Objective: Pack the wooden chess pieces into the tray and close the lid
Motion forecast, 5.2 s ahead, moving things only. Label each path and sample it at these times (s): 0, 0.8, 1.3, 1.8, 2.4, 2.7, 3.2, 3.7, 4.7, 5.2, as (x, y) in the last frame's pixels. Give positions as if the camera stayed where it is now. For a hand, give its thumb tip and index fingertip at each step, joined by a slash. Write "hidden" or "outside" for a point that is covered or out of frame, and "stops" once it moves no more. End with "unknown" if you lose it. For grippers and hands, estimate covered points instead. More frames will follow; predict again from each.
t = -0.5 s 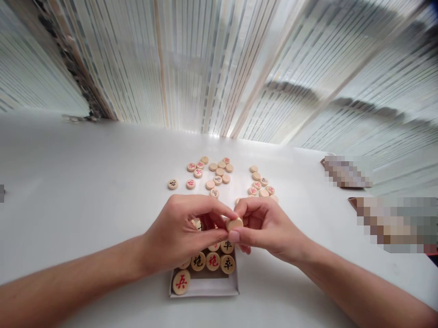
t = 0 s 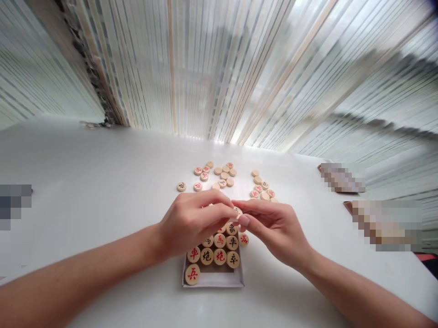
round wooden chess piece with black 卒 character: (237, 216) (228, 258) (214, 274) (207, 275) stops
round wooden chess piece with black 卒 character: hidden (258, 213) (258, 213) (258, 213) (258, 213) (258, 213) (258, 213) (258, 213) (257, 213) (255, 202)
left hand: (233, 216)/(237, 221) (216, 251)/(237, 241) (181, 237)/(192, 243) (181, 243)/(195, 245) (180, 247)/(194, 245) (179, 241)/(195, 238) (182, 163)/(196, 168) (207, 158)/(212, 166) (186, 195)/(189, 205) (200, 184)/(202, 183)
right hand: (234, 219)/(228, 208) (223, 271)/(221, 253) (214, 283)/(210, 274) (212, 286)/(208, 273) (214, 297)/(209, 288) (212, 296)/(208, 283) (260, 212)/(252, 204) (266, 204)/(262, 202) (258, 213)/(256, 216) (257, 205)/(254, 202)

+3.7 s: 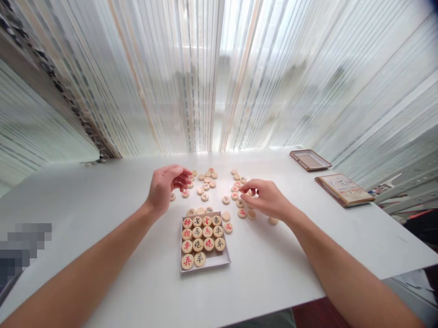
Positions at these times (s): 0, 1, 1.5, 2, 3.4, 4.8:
round wooden chess piece with black 卒 character: (240, 203) (239, 205) (234, 196) (221, 212) (219, 213) (221, 220)
left hand: (184, 170)/(190, 176) (175, 202)/(179, 210) (184, 191)/(187, 190) (219, 215)/(216, 209) (221, 215)/(226, 209) (223, 227)/(229, 213)
right hand: (245, 196)/(242, 196) (240, 205)/(240, 208) (234, 198)/(235, 197) (220, 217)/(224, 210) (220, 213)/(218, 207) (221, 220)/(222, 222)

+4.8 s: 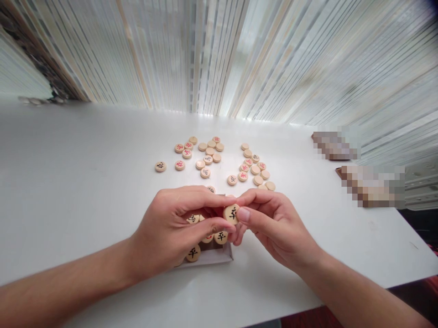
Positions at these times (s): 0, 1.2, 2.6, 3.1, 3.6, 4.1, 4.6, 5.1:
round wooden chess piece with black 卒 character: (232, 214) (234, 214) (234, 208) (233, 207) (229, 204) (231, 208) (233, 214) (233, 216)
left hand: (232, 223)/(247, 206) (233, 221)/(252, 204) (228, 220)/(237, 207) (236, 212)/(243, 203) (236, 214)/(238, 207) (232, 220)/(244, 202) (228, 222)/(246, 206) (231, 225)/(250, 212)
right hand: (233, 215)/(231, 215) (230, 225)/(234, 215) (238, 218)/(238, 204) (231, 219)/(230, 200) (231, 217)/(231, 201) (228, 223)/(229, 201) (231, 223)/(234, 216) (229, 220)/(231, 222)

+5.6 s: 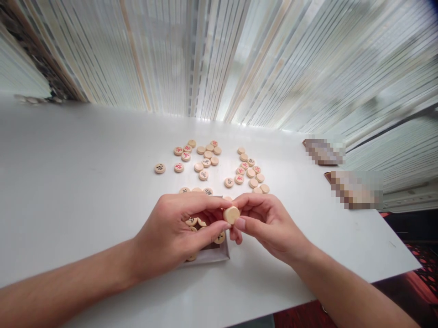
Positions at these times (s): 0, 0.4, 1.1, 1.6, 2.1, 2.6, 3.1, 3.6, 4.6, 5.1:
round wooden chess piece with black 卒 character: (232, 215) (231, 214) (228, 215) (227, 214) (201, 252) (192, 255) stops
left hand: (226, 225)/(243, 210) (225, 222)/(239, 209) (218, 213)/(228, 208) (228, 218)/(219, 233) (190, 168)/(191, 188) (189, 171)/(190, 189) (189, 172)/(191, 189) (176, 155)/(178, 171) (169, 150)/(171, 166) (158, 179)/(159, 193)
right hand: (230, 224)/(226, 217) (231, 216)/(224, 209) (226, 231)/(225, 206) (226, 227)/(223, 213) (204, 261)/(195, 251) (199, 260)/(189, 253) (204, 260)/(193, 263) (219, 232)/(206, 224) (236, 190)/(228, 187) (241, 185)/(239, 181)

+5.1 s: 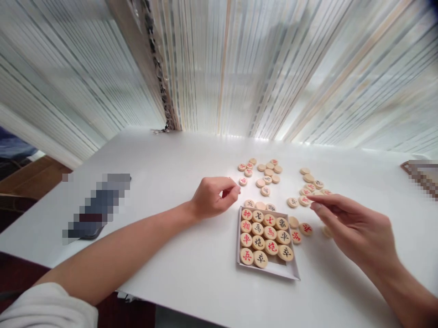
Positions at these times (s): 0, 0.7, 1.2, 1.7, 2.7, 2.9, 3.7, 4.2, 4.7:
left hand: (238, 186)/(235, 197) (241, 191)/(238, 201) (241, 190)/(238, 197) (241, 190)/(239, 198) (233, 178)/(237, 190) (234, 165)/(240, 179) (256, 185)/(252, 197) stops
right hand: (314, 203)/(309, 199) (316, 206)/(300, 205) (337, 190)/(316, 192) (315, 199)/(306, 197) (317, 196)/(309, 196) (316, 196)/(307, 197) (334, 188)/(328, 192) (314, 227)/(308, 225) (313, 230)/(305, 227)

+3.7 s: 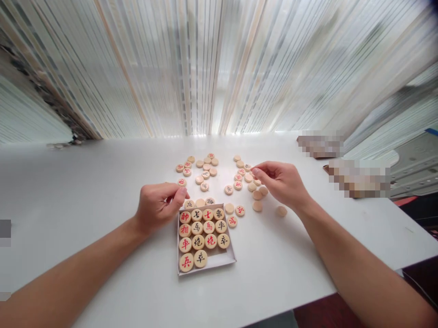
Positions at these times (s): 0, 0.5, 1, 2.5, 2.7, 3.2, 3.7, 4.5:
round wooden chess piece with red 兵 character: (240, 210) (239, 210) (240, 210) (212, 202) (214, 204) (221, 218) (222, 213) (223, 212)
left hand: (184, 190)/(186, 203) (184, 188)/(186, 201) (184, 189)/(187, 201) (216, 202)/(214, 201) (217, 204)/(217, 199) (224, 217)/(233, 208) (226, 213)/(231, 201) (223, 215)/(229, 204)
right hand: (251, 173)/(250, 177) (243, 213)/(239, 212) (244, 215)/(238, 215) (210, 210)/(210, 200) (213, 210)/(215, 202) (218, 225)/(223, 216) (223, 210)/(222, 207) (217, 229)/(220, 208)

